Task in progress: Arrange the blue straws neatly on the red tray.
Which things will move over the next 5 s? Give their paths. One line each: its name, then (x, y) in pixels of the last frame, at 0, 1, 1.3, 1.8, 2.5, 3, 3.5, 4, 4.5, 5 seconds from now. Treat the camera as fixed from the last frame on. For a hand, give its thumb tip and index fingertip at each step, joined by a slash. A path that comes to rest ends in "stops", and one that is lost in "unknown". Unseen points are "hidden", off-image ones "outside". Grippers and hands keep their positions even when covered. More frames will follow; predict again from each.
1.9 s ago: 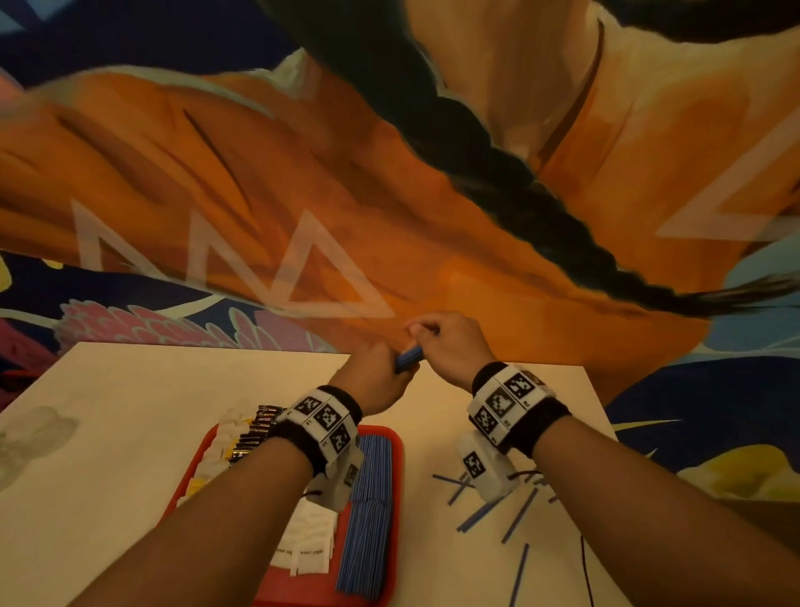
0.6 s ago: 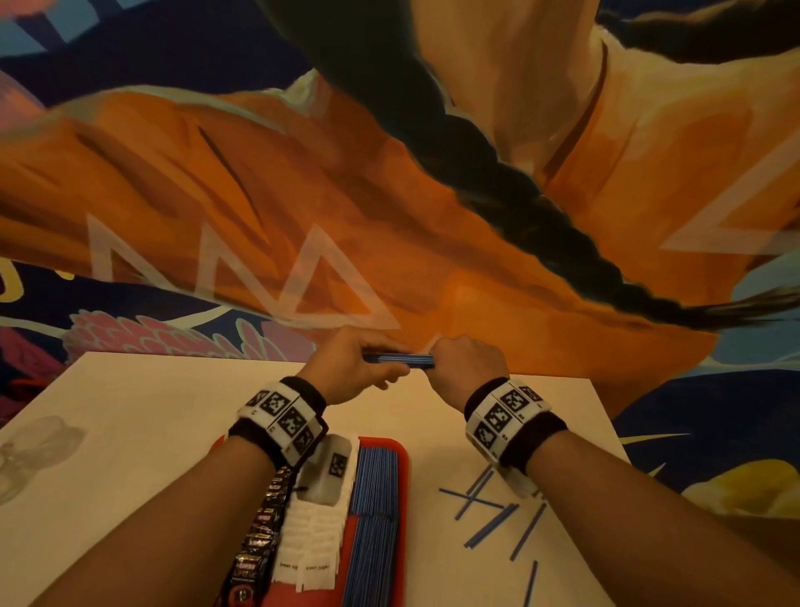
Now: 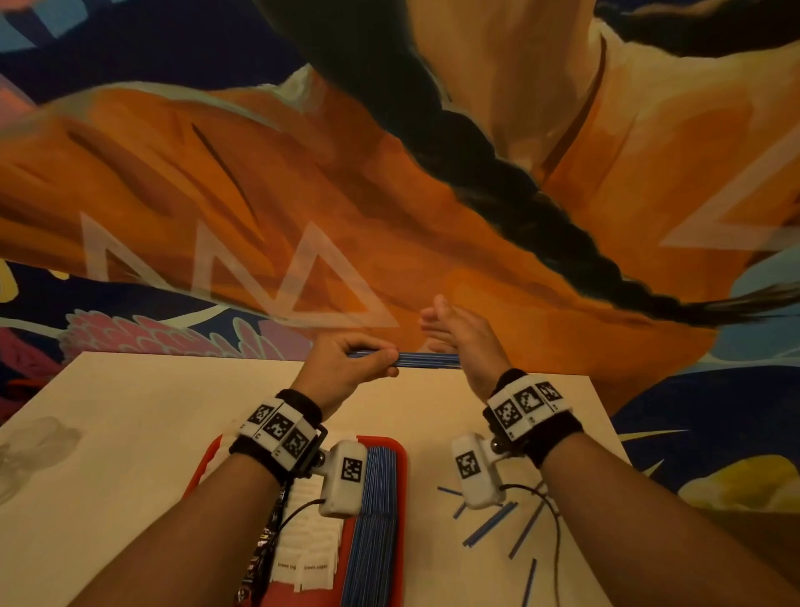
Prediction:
bundle of blue straws: (412, 360) (385, 372) (381, 398) (361, 474) (368, 559) (369, 559) hidden hidden hidden hidden
bunch of blue straws: (500, 516) (500, 516) (500, 516) (500, 516) (500, 516) (500, 516) (500, 516) (500, 516) (595, 472) (588, 477)
left hand: (392, 357)/(394, 351) (362, 338)/(353, 358) (352, 368)/(342, 378) (369, 467)/(375, 471) (355, 546)/(344, 543) (355, 559)/(346, 548) (417, 531)/(421, 521) (478, 514)/(477, 480) (542, 549)/(518, 506) (519, 519)/(525, 504)
right hand: (434, 296)/(420, 314) (407, 372)/(403, 372) (396, 408)/(400, 404) (378, 509)/(379, 476) (372, 594)/(384, 551) (381, 588)/(380, 560) (470, 589)/(466, 574) (532, 596)/(520, 582) (565, 515)/(559, 494) (562, 511)/(550, 492)

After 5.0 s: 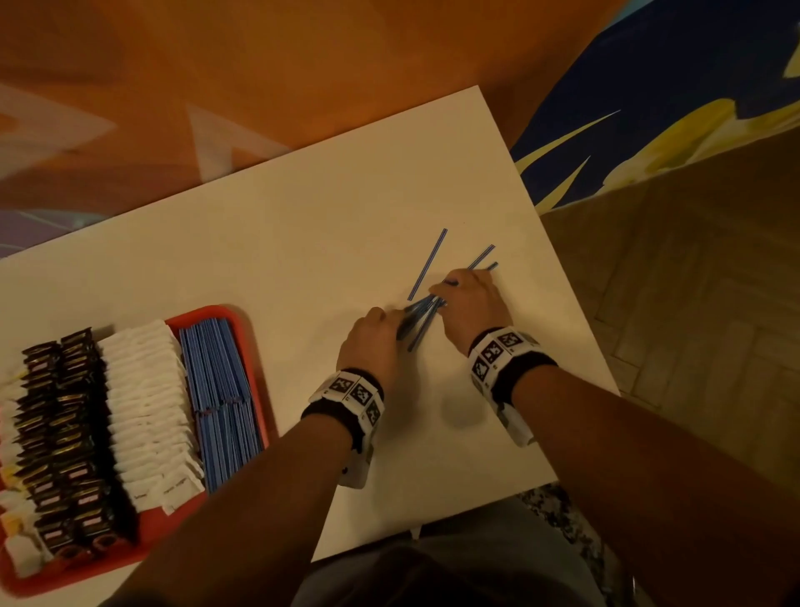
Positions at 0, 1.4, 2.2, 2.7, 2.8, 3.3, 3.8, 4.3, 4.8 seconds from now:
bunch of blue straws: (431, 304) (407, 334) (396, 344) (362, 322) (331, 323) (244, 370) (213, 415) (65, 419) outside
single blue straw: hidden (335, 436) (335, 436) (335, 436) (335, 436) (287, 483) (186, 515) hidden hidden
left hand: (394, 336)/(403, 311) (418, 354)/(394, 322) (397, 345)/(398, 331) (366, 334)/(369, 317) (338, 326)/(345, 309) (245, 362)/(244, 336) (230, 368)/(230, 387) (55, 326)/(94, 394) outside
right hand: (446, 305)/(432, 285) (435, 316)/(418, 296) (474, 332)/(458, 316) (457, 352)/(440, 336) (429, 364)/(414, 347) (374, 412)/(363, 394) (340, 399)/(336, 395) (151, 410)/(162, 416) (34, 518)/(53, 457)

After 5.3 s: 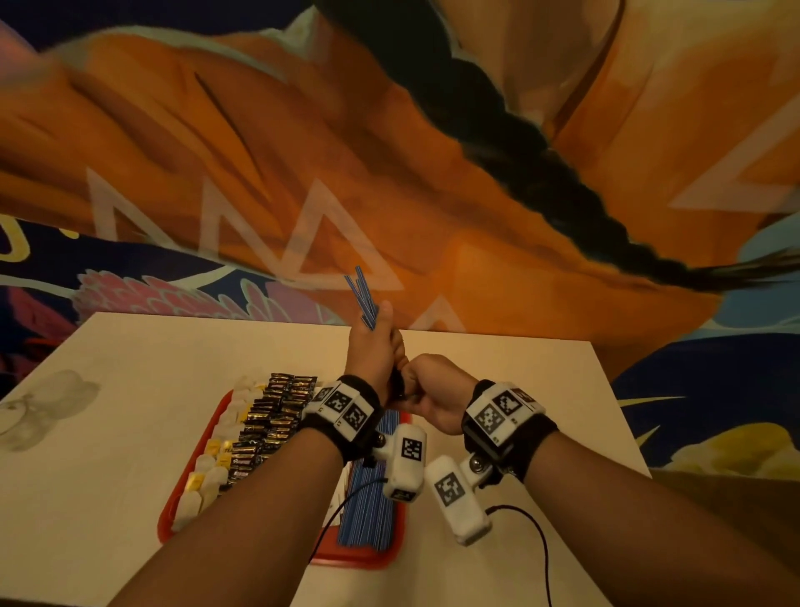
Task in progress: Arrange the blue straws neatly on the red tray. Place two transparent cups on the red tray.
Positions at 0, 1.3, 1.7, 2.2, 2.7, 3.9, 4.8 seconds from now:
bunch of blue straws: (380, 335) (378, 282) (382, 253) (384, 255) (363, 279) (371, 497) (359, 498)
left hand: (387, 303)/(395, 322) (375, 284)/(375, 250) (375, 253)/(380, 245) (370, 252)/(373, 247) (365, 267)/(351, 271) (365, 468)/(359, 477) (336, 475)/(327, 488)
right hand: (410, 397)/(405, 382) (383, 274)/(387, 290) (411, 252)/(419, 262) (416, 190)/(403, 222) (371, 298)/(384, 310) (375, 521)/(386, 483) (399, 511)/(404, 502)

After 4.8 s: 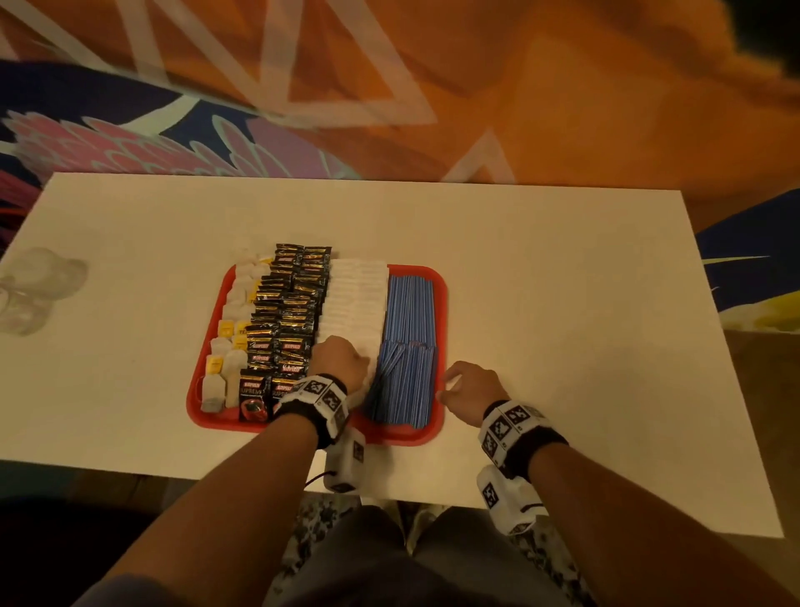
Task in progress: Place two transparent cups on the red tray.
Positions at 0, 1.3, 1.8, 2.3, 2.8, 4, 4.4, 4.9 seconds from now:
red tray with packets and straws: (322, 348) (292, 278) (289, 244) (286, 238) stops
transparent glass cup: (12, 309) (12, 309) (12, 309) (12, 309) (12, 309) (12, 309) (4, 318) outside
left hand: (365, 358)/(356, 372) (195, 341)/(187, 339) unknown
right hand: (438, 395)/(443, 386) (388, 333)/(398, 331) (379, 296)/(387, 293) (370, 295)/(381, 295) (191, 282)/(190, 283) (69, 266)/(66, 254) (67, 270)/(60, 263) (54, 277)/(56, 281)

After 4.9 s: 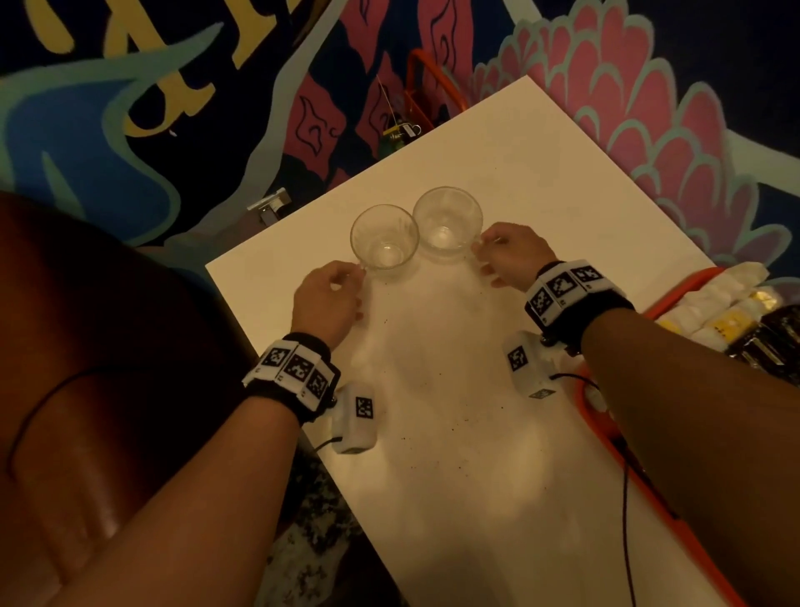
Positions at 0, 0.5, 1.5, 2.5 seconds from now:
transparent glass cup: (384, 239) (402, 252) outside outside
transparent glass cup: (448, 221) (501, 254) outside outside
left hand: (356, 268)/(362, 274) (410, 300)/(422, 307) outside outside
right hand: (473, 242)/(472, 250) (508, 300)/(499, 310) outside outside

